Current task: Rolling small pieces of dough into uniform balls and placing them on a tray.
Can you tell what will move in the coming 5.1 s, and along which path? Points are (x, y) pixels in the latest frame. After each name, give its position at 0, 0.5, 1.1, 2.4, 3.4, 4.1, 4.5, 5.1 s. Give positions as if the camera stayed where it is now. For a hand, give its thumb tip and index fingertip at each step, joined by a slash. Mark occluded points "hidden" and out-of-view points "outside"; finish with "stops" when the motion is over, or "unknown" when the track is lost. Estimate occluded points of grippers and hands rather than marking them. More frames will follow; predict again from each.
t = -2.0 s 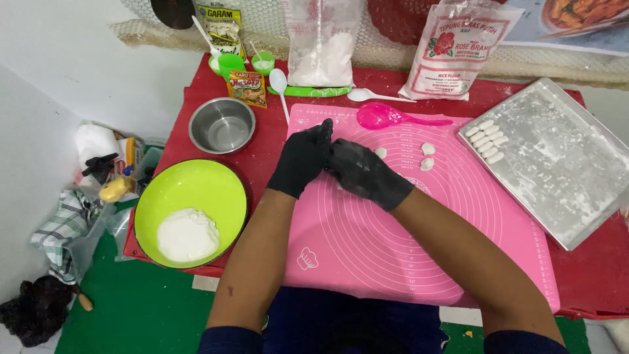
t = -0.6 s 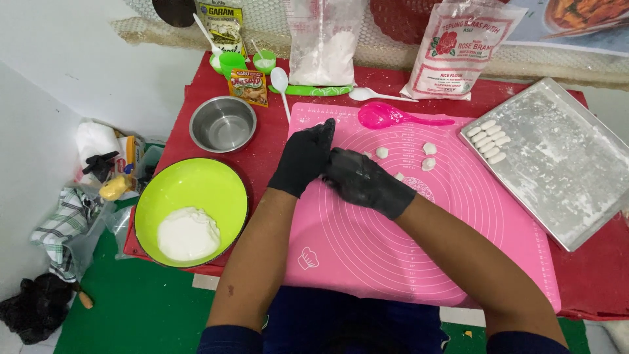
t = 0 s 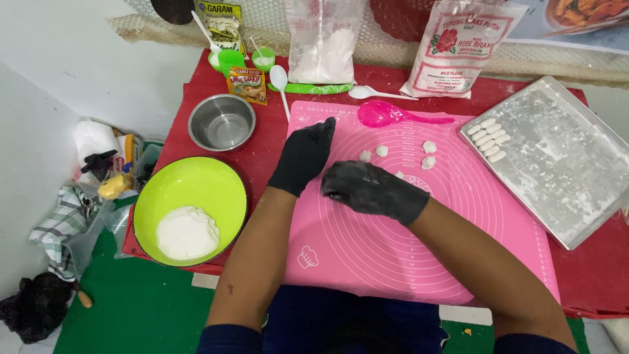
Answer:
small white dough piece (log-shaped): hidden hidden (353, 238) hidden hidden hidden hidden (372, 210)
right hand: (325, 196)/(326, 193) (333, 200)/(336, 194) (352, 239)/(348, 234) (371, 221)/(367, 217) (344, 228)/(338, 223) (355, 221)/(351, 214) (353, 237)/(351, 233) (372, 212)/(372, 207)

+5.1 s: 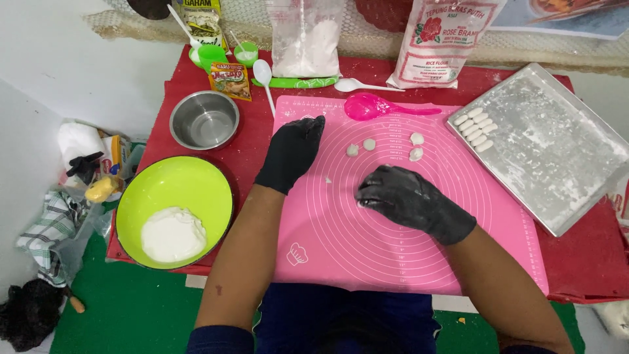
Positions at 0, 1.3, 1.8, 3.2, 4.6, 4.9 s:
left hand: (320, 122)/(317, 134) (320, 122)/(317, 130) (360, 140)/(366, 136) (343, 141)/(342, 131) stops
right hand: (360, 206)/(360, 200) (349, 195)/(337, 190) (370, 183)/(370, 171) (397, 211)/(388, 203) (395, 263)/(392, 206) (355, 210)/(354, 158)

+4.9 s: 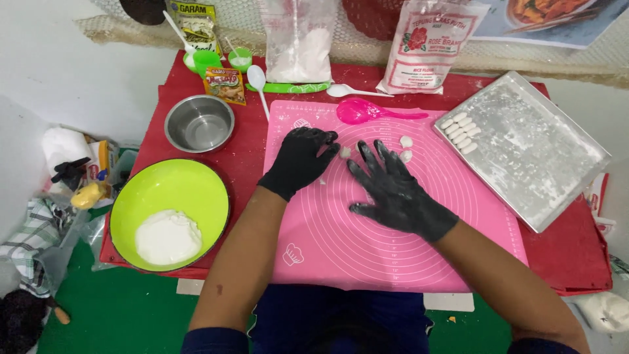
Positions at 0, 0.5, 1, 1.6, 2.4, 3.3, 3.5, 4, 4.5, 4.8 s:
right hand: (349, 212)/(348, 161) (391, 266)/(386, 215) (350, 217)/(353, 168) (396, 260)/(391, 206) (376, 240)/(370, 188) (406, 230)/(391, 217) (422, 214)/(420, 200) (506, 93)/(512, 91) (498, 134)/(496, 125) (494, 133)/(490, 127)

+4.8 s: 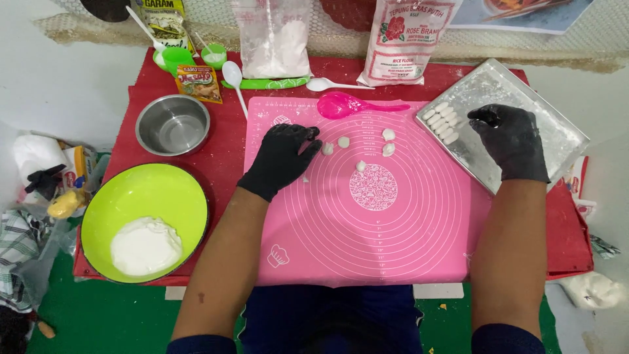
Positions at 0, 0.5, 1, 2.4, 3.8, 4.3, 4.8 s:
left hand: (318, 143)/(318, 130) (318, 144)/(318, 129) (319, 144)/(318, 129) (320, 145)/(318, 130) (326, 143)/(323, 134) (338, 161)/(347, 151) (345, 167)/(347, 157)
right hand: (475, 121)/(471, 115) (471, 125)/(467, 117) (470, 123)/(470, 120) (471, 117)/(471, 113) (350, 179)/(341, 172) (348, 172)/(349, 155) (349, 170)/(347, 158)

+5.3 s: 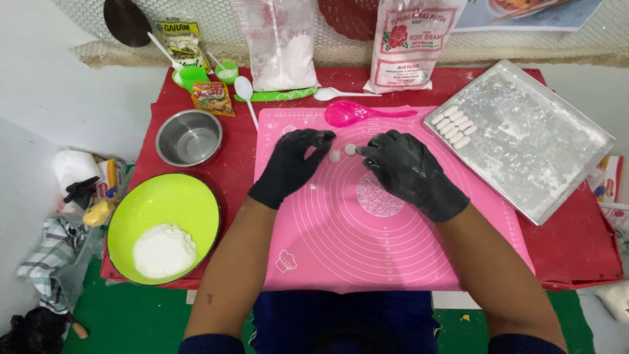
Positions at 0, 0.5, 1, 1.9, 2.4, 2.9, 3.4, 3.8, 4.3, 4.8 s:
right hand: (365, 163)/(363, 155) (371, 167)/(361, 160) (371, 170)/(362, 169) (366, 182)/(369, 173) (357, 182)/(358, 179) (364, 180)/(363, 173) (368, 186)/(369, 179) (372, 176)/(373, 170) (379, 180)/(381, 166) (381, 183)/(383, 175)

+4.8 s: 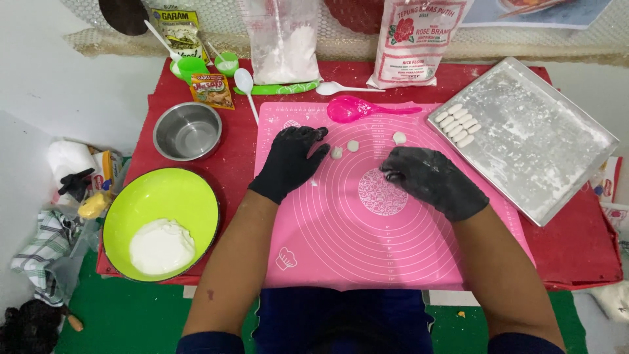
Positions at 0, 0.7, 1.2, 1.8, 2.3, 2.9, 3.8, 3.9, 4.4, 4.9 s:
small white dough piece: hidden (382, 172) (378, 176) hidden hidden (383, 206) (385, 202) (379, 209) hidden hidden
right hand: (384, 182)/(386, 173) (383, 177)/(384, 170) (382, 176)/(383, 173) (384, 195)/(382, 182) (397, 210)/(404, 197) (379, 213)/(374, 192) (376, 208)/(384, 195) (374, 220)/(366, 197) (347, 194)/(344, 188) (352, 185)/(343, 178)

